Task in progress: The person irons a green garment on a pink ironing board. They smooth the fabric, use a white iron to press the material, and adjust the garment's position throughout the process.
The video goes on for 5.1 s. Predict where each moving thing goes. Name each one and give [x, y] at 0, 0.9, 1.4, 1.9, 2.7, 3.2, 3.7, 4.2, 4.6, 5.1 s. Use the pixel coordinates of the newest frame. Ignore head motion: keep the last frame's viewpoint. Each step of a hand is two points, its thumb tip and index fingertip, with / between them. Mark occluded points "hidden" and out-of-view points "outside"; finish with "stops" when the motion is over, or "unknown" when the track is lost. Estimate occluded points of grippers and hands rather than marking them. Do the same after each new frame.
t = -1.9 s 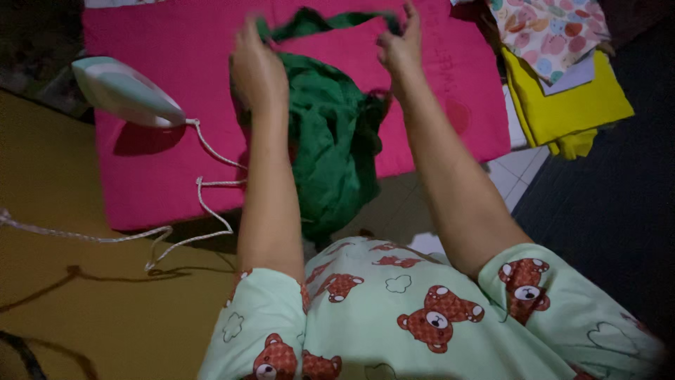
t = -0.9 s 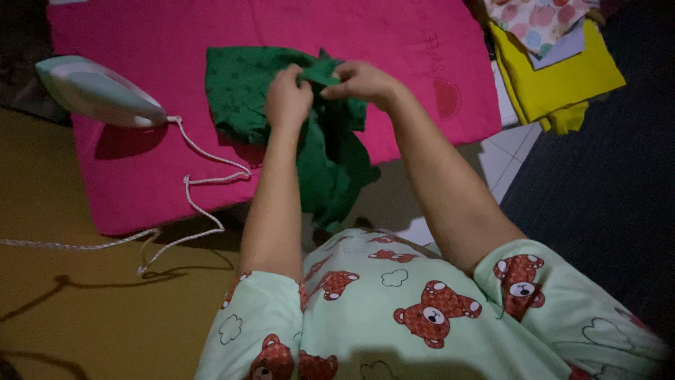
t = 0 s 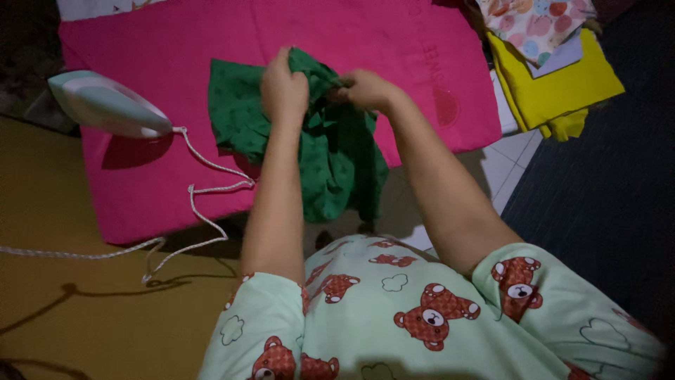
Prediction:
green garment with long ties: [316, 133] [323, 141] [325, 137] [324, 138] [320, 140] [315, 151] [314, 161] [316, 160] [318, 174] [314, 183]
left hand: [293, 68]/[286, 47] [302, 128]/[299, 113] [306, 122]/[302, 109] [312, 106]/[306, 97] [315, 75]/[314, 82] [292, 47]/[287, 43] [295, 37]/[297, 44] [307, 49]/[305, 55] [310, 54]/[303, 37] [301, 149]/[285, 134]
right hand: [337, 96]/[330, 90] outside unknown

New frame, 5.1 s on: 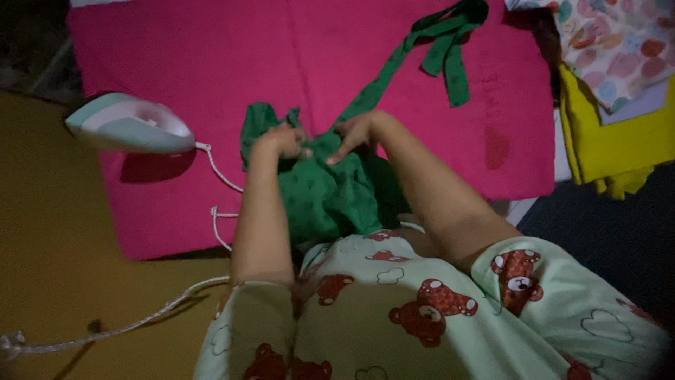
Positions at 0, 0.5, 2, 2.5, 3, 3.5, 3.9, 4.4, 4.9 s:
green garment with long ties: [322, 185] [316, 176] [321, 185] [314, 178] [313, 177] [291, 179] [306, 187] [261, 167] [261, 179]
left hand: [310, 151]/[295, 137] [280, 80]/[277, 61] [340, 93]/[328, 91] [311, 69]/[308, 74] [331, 121]/[322, 113] [269, 150]/[253, 140] [319, 118]/[310, 118] [346, 99]/[340, 94] [355, 74]/[353, 72]
right hand: [328, 161]/[335, 130] [298, 109]/[314, 89] [361, 97]/[361, 62] [341, 87]/[338, 98] [405, 41]/[393, 32] [358, 74]/[353, 80] [399, 57]/[393, 55] [388, 47]/[374, 64] [391, 59]/[375, 65]

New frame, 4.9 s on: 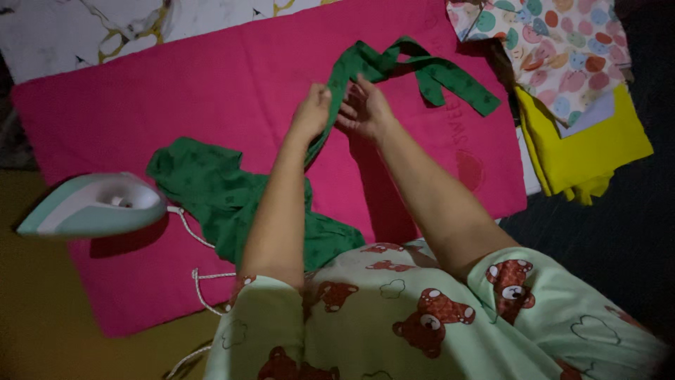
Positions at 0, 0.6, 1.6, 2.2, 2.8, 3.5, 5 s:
green garment with long ties: [245, 201] [246, 195] [245, 198] [237, 198] [236, 194] [235, 189] [228, 200]
left hand: [329, 94]/[327, 93] [337, 95]/[335, 93] [321, 107]/[315, 112] [286, 113]/[277, 99] [322, 110]/[321, 112] [274, 118]/[266, 107] [250, 130]/[228, 115]
right hand: [361, 79]/[347, 85] [347, 76]/[344, 83] [348, 91]/[344, 95] [351, 95]/[345, 98] [359, 81]/[357, 85] [365, 92]/[364, 94] [289, 108]/[294, 131]

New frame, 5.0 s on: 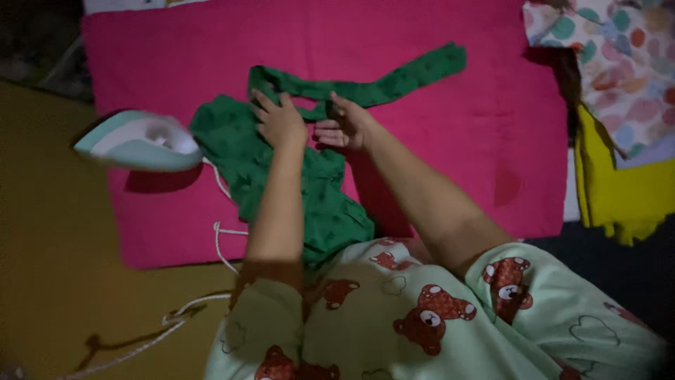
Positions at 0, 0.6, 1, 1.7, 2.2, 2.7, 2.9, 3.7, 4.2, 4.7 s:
green garment with long ties: [258, 174] [257, 172] [273, 170] [318, 180] [313, 180] [314, 184] [312, 184] [265, 184] [265, 182] [262, 179]
left hand: [291, 108]/[272, 90] [301, 109]/[295, 89] [362, 105]/[335, 82] [343, 110]/[345, 117] [341, 110]/[338, 120] [321, 94]/[318, 92] [311, 111]/[305, 109] [383, 64]/[380, 55] [393, 72]/[395, 53] [392, 46]/[386, 50]
right hand: [333, 92]/[333, 115] [396, 52]/[388, 55] [424, 45]/[452, 27] [369, 67]/[357, 78] [400, 63]/[397, 72] [417, 66]/[416, 63] [429, 56]/[428, 58] [414, 62]/[403, 70] [416, 66]/[416, 68] [446, 32]/[447, 28]

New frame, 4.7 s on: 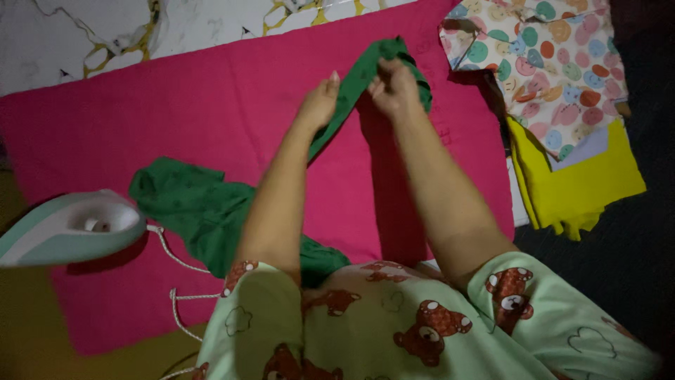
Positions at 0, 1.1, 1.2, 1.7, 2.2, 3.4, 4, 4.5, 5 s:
green garment with long ties: [227, 216] [216, 220] [211, 224] [210, 225] [213, 212] [216, 220] [232, 197] [284, 216] [297, 231]
white and teal iron: [72, 230] [72, 230] [72, 230] [72, 230] [72, 230] [72, 230] [72, 230] [72, 230] [38, 234]
left hand: [336, 74]/[331, 78] [356, 76]/[361, 74] [357, 80]/[362, 84] [358, 54]/[366, 67] [363, 59]/[360, 60] [333, 75]/[330, 68] [295, 139]/[287, 128] [240, 160]/[239, 152] [153, 207]/[132, 207]
right hand: [382, 57]/[383, 53] [365, 55]/[362, 59] [364, 60]/[364, 62] outside [385, 18]/[373, 21] [327, 128]/[345, 79] [295, 132]/[315, 98] [247, 137]/[256, 101] [156, 200]/[140, 172]

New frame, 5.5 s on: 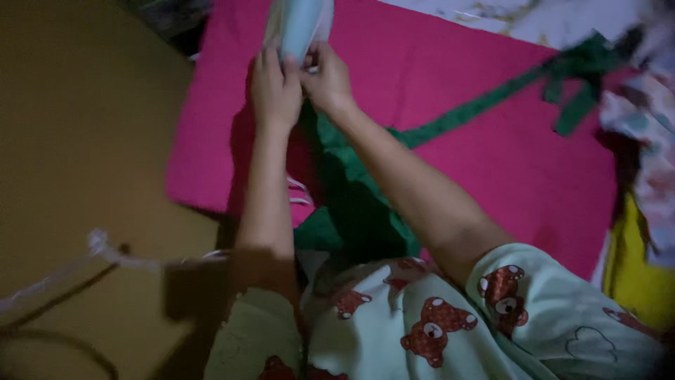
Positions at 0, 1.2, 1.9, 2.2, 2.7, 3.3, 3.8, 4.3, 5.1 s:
white and teal iron: [298, 26] [487, 110] [500, 91] [498, 89] [501, 67] [509, 59] [486, 94] [506, 77] [497, 84]
left hand: [289, 56]/[274, 36] [465, 104]/[444, 82] [479, 95]/[459, 75] [473, 84]/[464, 72] [485, 73]/[467, 56] [493, 66]/[474, 50] [467, 80]/[458, 82] [485, 81]/[489, 47] [474, 87]/[483, 57]
right hand: [294, 67]/[304, 52] [477, 118]/[478, 114] [490, 103]/[497, 89] [489, 87]/[498, 71] [486, 96]/[494, 76] [485, 95]/[494, 81] [480, 78]/[496, 65] [492, 95]/[499, 87] [495, 95]/[504, 80]

